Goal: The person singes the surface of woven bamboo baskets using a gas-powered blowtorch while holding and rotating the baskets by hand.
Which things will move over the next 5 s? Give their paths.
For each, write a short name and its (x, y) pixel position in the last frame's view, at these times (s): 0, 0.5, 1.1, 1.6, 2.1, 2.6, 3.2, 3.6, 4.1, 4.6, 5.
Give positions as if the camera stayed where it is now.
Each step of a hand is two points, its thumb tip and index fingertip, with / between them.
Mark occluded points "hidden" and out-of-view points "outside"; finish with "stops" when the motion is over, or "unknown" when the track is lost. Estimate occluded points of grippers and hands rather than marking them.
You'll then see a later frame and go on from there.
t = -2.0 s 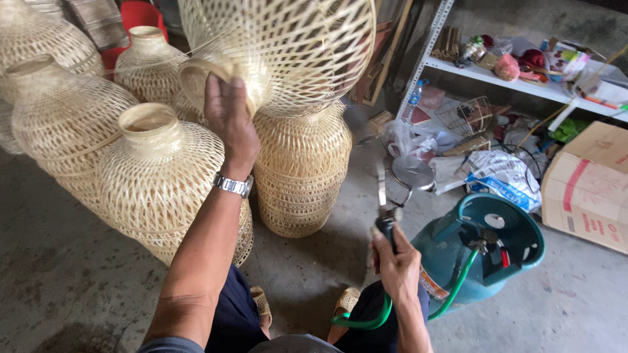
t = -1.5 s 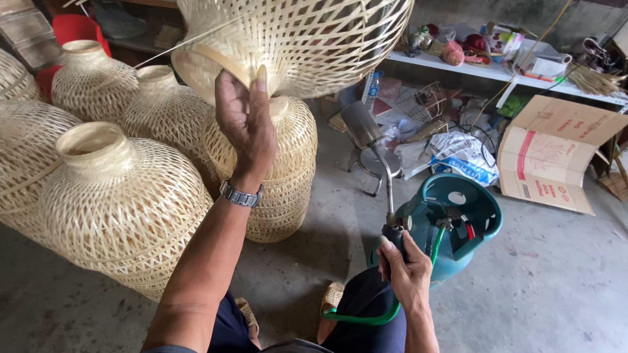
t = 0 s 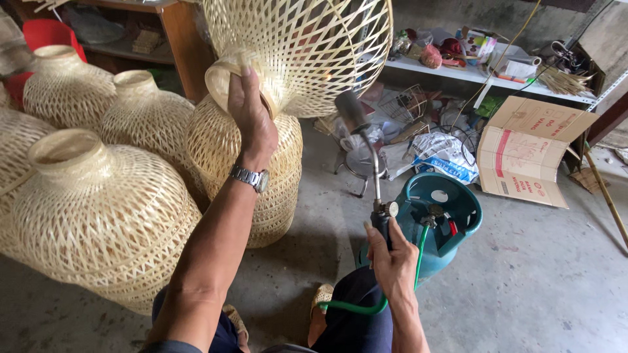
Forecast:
woven bamboo basket with narrow neck: (294, 54) (292, 47) (254, 48) (249, 51) (252, 55) (245, 56) (257, 53) (248, 47) (248, 46) (236, 43) (237, 42)
gas blowtorch with green hose: (377, 176) (371, 179) (374, 169) (357, 168) (337, 178) (368, 170) (359, 168) (355, 168) (341, 170) (354, 165) (364, 155)
left hand: (246, 76)/(244, 54) (240, 68)/(238, 49) (236, 73)/(223, 52) (180, 68)/(173, 53) (194, 77)/(205, 66) (185, 67)/(199, 76) (181, 69)/(173, 52) (205, 64)/(183, 40) (175, 82)/(174, 57) (202, 81)/(194, 60) (216, 90)/(218, 75)
right hand: (371, 229)/(370, 224) (371, 233)/(371, 231) (372, 222)/(378, 203) (363, 219)/(369, 204) (349, 227)/(351, 216) (369, 215)/(369, 204) (363, 218)/(363, 221) (361, 222)/(363, 215) (357, 231)/(360, 223) (359, 218)/(359, 211) (368, 208)/(368, 213)

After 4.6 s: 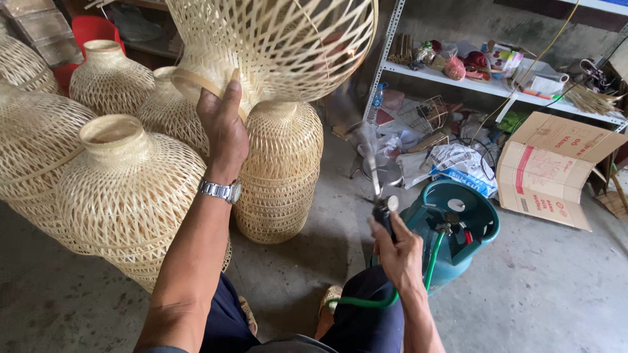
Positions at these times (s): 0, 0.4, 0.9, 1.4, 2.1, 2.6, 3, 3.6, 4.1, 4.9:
woven bamboo basket with narrow neck: (270, 49) (271, 48) (274, 44) (274, 46) (274, 48) (284, 49) (284, 84) (242, 115) (234, 72) (241, 58)
gas blowtorch with green hose: (373, 172) (384, 162) (364, 161) (367, 161) (416, 119) (443, 100) (476, 109) (435, 129) (405, 169) (417, 141)
left hand: (236, 83)/(229, 63) (247, 92)/(250, 78) (267, 103)/(268, 100) (255, 96)/(261, 84) (235, 102)/(242, 91) (233, 108)/(238, 105) (197, 96)/(192, 88) (152, 106)/(169, 95) (166, 103)/(159, 83) (176, 68)/(167, 63)
right hand: (375, 224)/(375, 217) (384, 215)/(384, 220) (379, 222)/(383, 205) (386, 217)/(399, 192) (427, 178)/(431, 166) (455, 152)/(467, 132) (505, 172)/(502, 185) (463, 174)/(463, 190) (444, 214)/(434, 208) (451, 198)/(446, 201)

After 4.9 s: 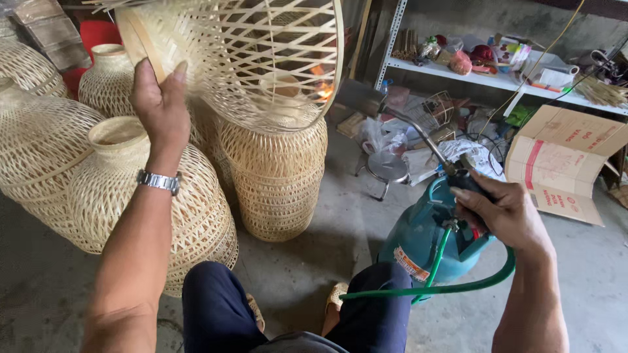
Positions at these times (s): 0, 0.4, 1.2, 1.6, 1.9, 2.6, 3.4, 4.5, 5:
woven bamboo basket with narrow neck: (245, 57) (259, 78) (283, 117) (297, 150) (329, 191) (347, 195) (324, 121) (312, 95) (304, 82)
gas blowtorch with green hose: (424, 137) (448, 116) (392, 121) (435, 114) (438, 121) (450, 124) (359, 132) (386, 111) (414, 161)
left hand: (183, 68)/(174, 64) (179, 64)/(177, 42) (195, 123)/(200, 111) (245, 174)/(268, 166) (237, 190)/(260, 180) (261, 181)/(256, 166) (233, 111)/(226, 85) (226, 99)/(215, 69) (215, 83)/(201, 51)
right hand: (459, 194)/(454, 198) (487, 175)/(480, 177) (421, 169)/(422, 156) (417, 165)/(420, 172) (423, 176)/(429, 180) (437, 178)/(447, 183) (365, 188)/(375, 173) (389, 166)/(397, 158) (413, 212)/(425, 200)

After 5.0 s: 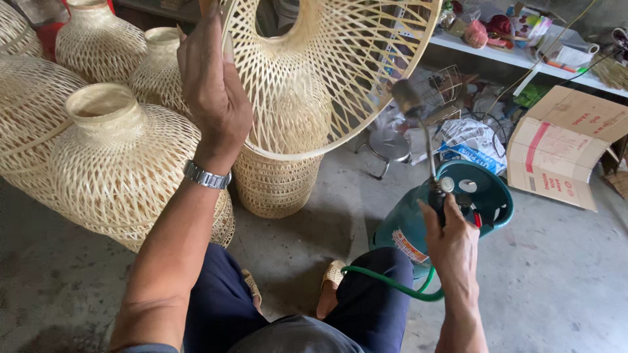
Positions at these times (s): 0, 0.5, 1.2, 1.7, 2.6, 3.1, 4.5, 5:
woven bamboo basket with narrow neck: (324, 59) (351, 66) (368, 71) (367, 64) (342, 57) (336, 59) (346, 75) (369, 80)
gas blowtorch with green hose: (430, 152) (413, 141) (395, 97) (389, 123) (361, 162) (385, 136) (408, 120) (368, 136)
left hand: (223, 53)/(209, 13) (240, 47)/(233, 10) (257, 57)/(254, 23) (253, 55)/(249, 22) (224, 37)/(213, 3) (220, 41)/(208, 9) (236, 71)/(229, 39) (257, 80)/(250, 49)
right hand: (424, 206)/(437, 194) (419, 191)/(434, 175) (404, 150)/(423, 126) (402, 169)/(416, 152) (396, 213)/(402, 192) (396, 185)/(412, 166) (405, 174)/(415, 159) (383, 185)/(394, 164)

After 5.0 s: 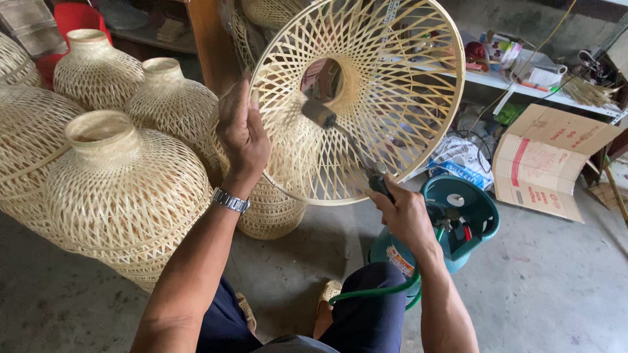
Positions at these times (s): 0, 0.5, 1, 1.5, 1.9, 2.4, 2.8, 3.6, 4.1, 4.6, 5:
woven bamboo basket with narrow neck: (353, 98) (355, 101) (334, 98) (323, 95) (314, 100) (326, 131) (351, 127) (271, 134) (246, 114) (263, 118) (282, 140)
gas blowtorch with green hose: (355, 149) (365, 121) (403, 165) (327, 183) (424, 145) (477, 123) (480, 142) (406, 171) (372, 212) (372, 171) (385, 132)
left hand: (252, 100)/(245, 74) (256, 103)/(249, 76) (244, 106)/(234, 80) (233, 102)/(226, 79) (229, 105)/(221, 80) (231, 127)/(223, 104) (196, 125)/(198, 94) (186, 137)/(199, 127) (157, 101)/(173, 114) (187, 124)/(195, 128) (209, 139)/(217, 131)
right hand: (372, 193)/(381, 174) (381, 176)/(387, 157) (394, 211)/(394, 215) (355, 226)/(355, 206) (414, 201)/(415, 195) (430, 177)/(438, 186) (439, 187)/(445, 189) (426, 215)/(422, 225) (408, 253)/(407, 236) (412, 222)/(405, 228) (399, 166)/(395, 182)

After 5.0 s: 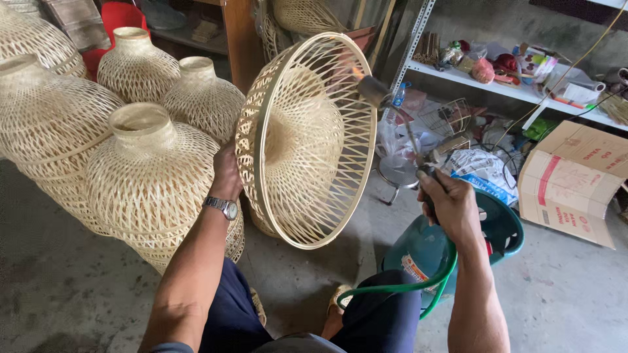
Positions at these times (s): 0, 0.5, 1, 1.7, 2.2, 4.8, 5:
woven bamboo basket with narrow neck: (304, 140) (305, 134) (300, 135) (286, 130) (283, 127) outside outside
gas blowtorch with green hose: (410, 137) (382, 172) (367, 169) (352, 182) (349, 195) hidden (337, 167)
left hand: (234, 136)/(242, 129) (236, 143)/(242, 138) (230, 138)/(234, 135) (221, 137)/(233, 133) (203, 119)/(213, 116) outside outside
right hand: (423, 173)/(418, 188) (398, 202)/(405, 213) (394, 204)/(396, 200) (398, 222)/(393, 210) (393, 226)/(387, 210) unknown

